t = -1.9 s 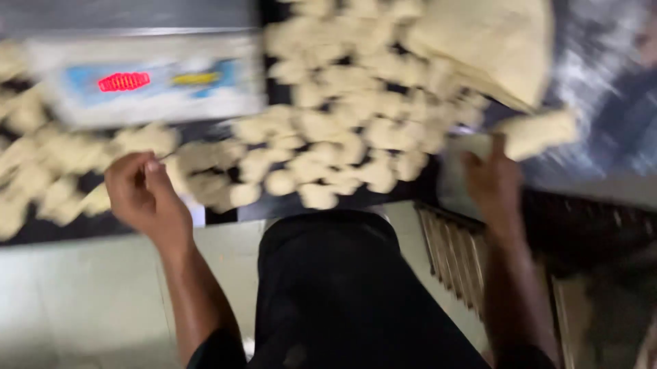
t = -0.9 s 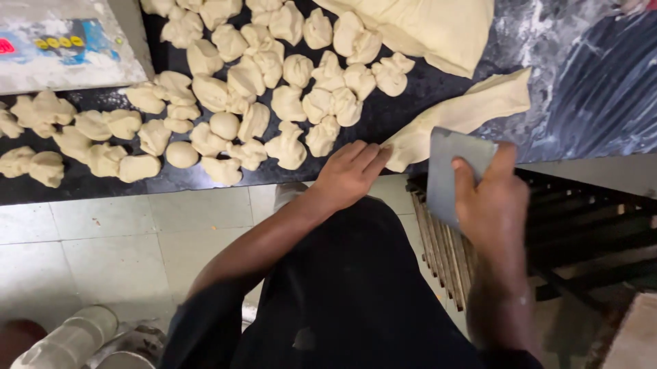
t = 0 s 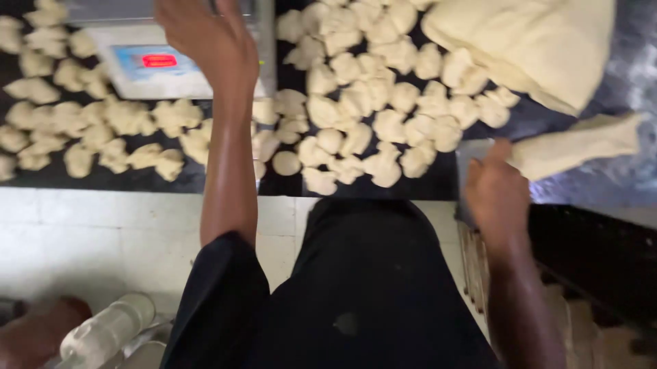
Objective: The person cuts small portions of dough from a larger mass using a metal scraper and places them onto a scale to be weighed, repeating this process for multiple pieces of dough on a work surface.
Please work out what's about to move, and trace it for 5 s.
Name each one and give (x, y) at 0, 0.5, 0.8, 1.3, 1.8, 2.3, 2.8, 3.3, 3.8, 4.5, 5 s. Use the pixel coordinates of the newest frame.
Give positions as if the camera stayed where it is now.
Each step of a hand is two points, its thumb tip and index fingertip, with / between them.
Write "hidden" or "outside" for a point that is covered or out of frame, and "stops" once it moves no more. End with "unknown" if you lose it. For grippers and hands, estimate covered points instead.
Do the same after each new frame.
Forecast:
metal dough scraper: (474, 179) (469, 190) (471, 179) (453, 186) (453, 181) (517, 244) (504, 209) (443, 174) (474, 212) (470, 196) (454, 204)
long dough strip: (570, 146) (570, 146) (503, 122) (524, 143) (524, 143) (530, 138) (533, 144) (524, 144) stops
small dough piece: hidden hidden hidden (274, 58) outside (454, 126) stops
left hand: (229, 7)/outside (390, 149)/(405, 126) (419, 169)/(421, 161) (289, 79)/(264, 46) outside (451, 185)/(451, 163) (430, 193)/(445, 179) (303, 91)/(278, 62) (355, 118)/(356, 115) (386, 129)/(386, 97) (194, 9)/outside
right hand: (470, 161)/(492, 150) (473, 170)/(505, 156) (465, 160)/(495, 145) (448, 165)/(482, 147) (457, 163)/(487, 150) (534, 229)/(563, 231) (499, 200)/(524, 191) (440, 162)/(462, 145) (476, 191)/(507, 180) (472, 175)/(504, 162) (460, 191)/(497, 177)

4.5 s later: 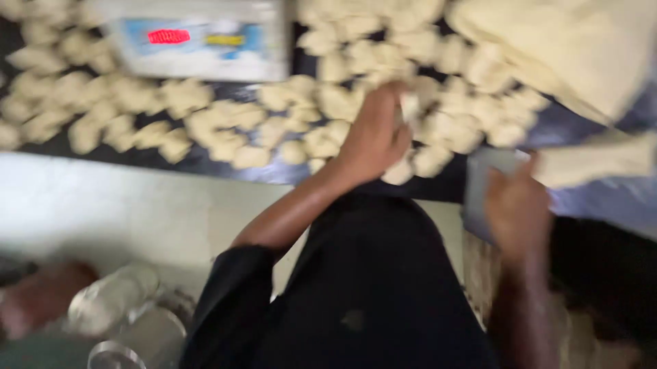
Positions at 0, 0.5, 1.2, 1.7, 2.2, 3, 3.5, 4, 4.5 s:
metal dough scraper: (491, 193) (471, 201) (515, 297) (504, 282) (495, 271) (440, 160) (476, 203) (475, 209) (491, 189)
long dough strip: (593, 162) (593, 162) (546, 161) outside (599, 177) (559, 154) (559, 154) (559, 154) (532, 130)
small dough piece: hidden hidden hidden hidden hidden (415, 151) (334, 104) (232, 45) outside
left hand: (399, 120)/(399, 84) outside (601, 145)/(628, 111) outside (462, 193)/(475, 165) (399, 161)/(407, 138) outside outside (430, 162)/(442, 147)
right hand: (494, 170)/(531, 157) (479, 188)/(522, 173) (532, 285)/(558, 296) (516, 266)/(538, 277) (502, 256)/(525, 260) (440, 146)/(464, 130) (479, 177)/(517, 166) (483, 189)/(520, 178) (497, 171)/(527, 158)

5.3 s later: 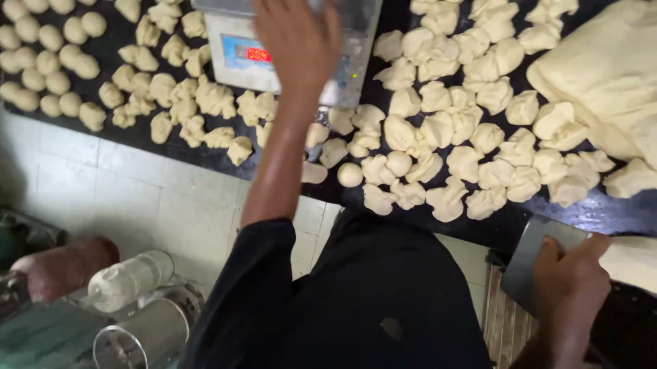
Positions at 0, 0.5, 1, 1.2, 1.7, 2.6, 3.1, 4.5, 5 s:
metal dough scraper: (539, 262) (537, 250) (523, 269) (551, 326) (548, 337) (527, 237) (530, 258) (529, 261) (547, 299)
small dough piece: (290, 15) (313, 11) (502, 134) outside outside stops
left hand: (335, 13)/outside outside (542, 131)/(510, 140) outside (573, 234)/(582, 215) (494, 236)/(515, 222) (319, 25)/(305, 20) unknown
right hand: (549, 241)/(595, 239) (544, 227)/(576, 226) (538, 259)/(568, 257) (568, 314)/(597, 322) (566, 325)/(591, 336) (535, 218)/(566, 210) (536, 239)/(577, 228) (535, 236)/(577, 232) (556, 290)/(588, 292)

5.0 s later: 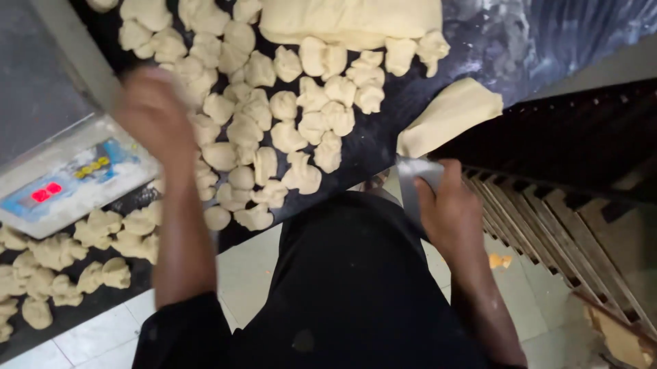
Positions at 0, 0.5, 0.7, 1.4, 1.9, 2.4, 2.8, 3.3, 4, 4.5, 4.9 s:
metal dough scraper: (417, 192) (459, 227) (454, 217) (419, 147) (415, 163) (414, 143) (429, 159) (423, 147) (482, 226) (476, 228) (465, 233)
long dough strip: (452, 117) (444, 115) (444, 115) (470, 128) (470, 128) (470, 128) (470, 128) (470, 128) (470, 128) (447, 148) (421, 157)
small dough piece: hidden hidden hidden (222, 92) hidden hidden hidden hidden (495, 28) stops
left hand: (146, 70)/(165, 72) (416, 155)/(412, 122) (405, 157)/(409, 134) (219, 111)/(199, 92) (221, 113)/(219, 118) (386, 153)/(388, 146) (236, 98)/(247, 94) unknown
right hand: (418, 180)/(439, 165) (462, 206)/(488, 204) (456, 199)/(479, 192) (412, 127)/(436, 102) (413, 142)/(437, 119) (410, 122)/(428, 102) (431, 135)/(455, 113) (418, 130)/(444, 106) (490, 208)/(519, 195) (483, 207)/(506, 212) (471, 211)/(492, 207)

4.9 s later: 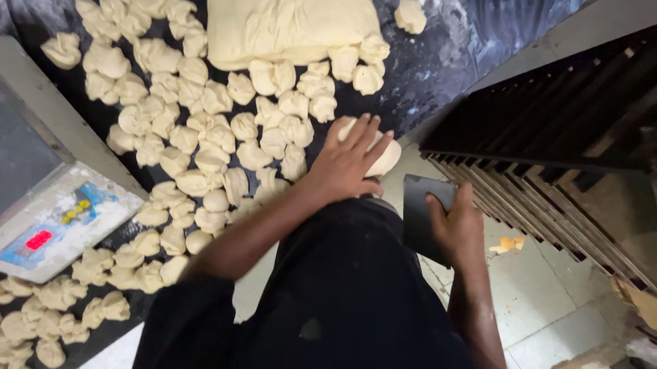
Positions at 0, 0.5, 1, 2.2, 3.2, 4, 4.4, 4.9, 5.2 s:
metal dough scraper: (426, 217) (432, 218) (434, 220) (421, 216) (423, 212) (393, 184) (344, 154) (373, 163) (385, 159)
long dough strip: (372, 147) (382, 125) (377, 124) (386, 131) (408, 92) (359, 130) (354, 126) stops
left hand: (381, 183)/(386, 129) (407, 136)/(383, 100) (422, 133)/(408, 118) (371, 160)/(361, 123) (394, 142)/(387, 104) (346, 168)/(340, 140) (312, 167)/(313, 150) (70, 119)/(58, 118) (298, 152)/(301, 135)
right hand: (429, 195)/(450, 190) (437, 198)/(457, 189) (438, 199)/(457, 189) (425, 199)/(441, 187) (424, 197)/(441, 184) (390, 165)/(406, 142) (337, 141)/(347, 120) (363, 146)/(375, 128) (381, 135)/(400, 115)

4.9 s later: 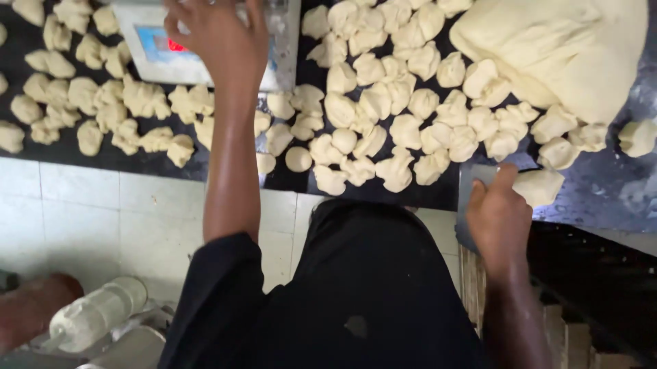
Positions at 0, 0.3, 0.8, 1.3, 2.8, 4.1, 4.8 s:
metal dough scraper: (474, 203) (494, 207) (468, 186) (460, 211) (499, 285) (495, 278) (501, 275)
long dough strip: (537, 187) (537, 187) (537, 187) (537, 187) (480, 182) (499, 158) (500, 177)
left hand: (253, 0)/outside (414, 152)/(429, 139) (438, 178)/(445, 168) (252, 13)/outside (488, 186)/(481, 172) (486, 195)/(504, 177) (489, 182)/(483, 170)
right hand: (476, 182)/(500, 173) (506, 184)/(538, 177) (470, 166)/(496, 156) (473, 184)/(506, 178) (517, 272)/(534, 276) (511, 263)/(529, 269) (516, 265)/(536, 270)

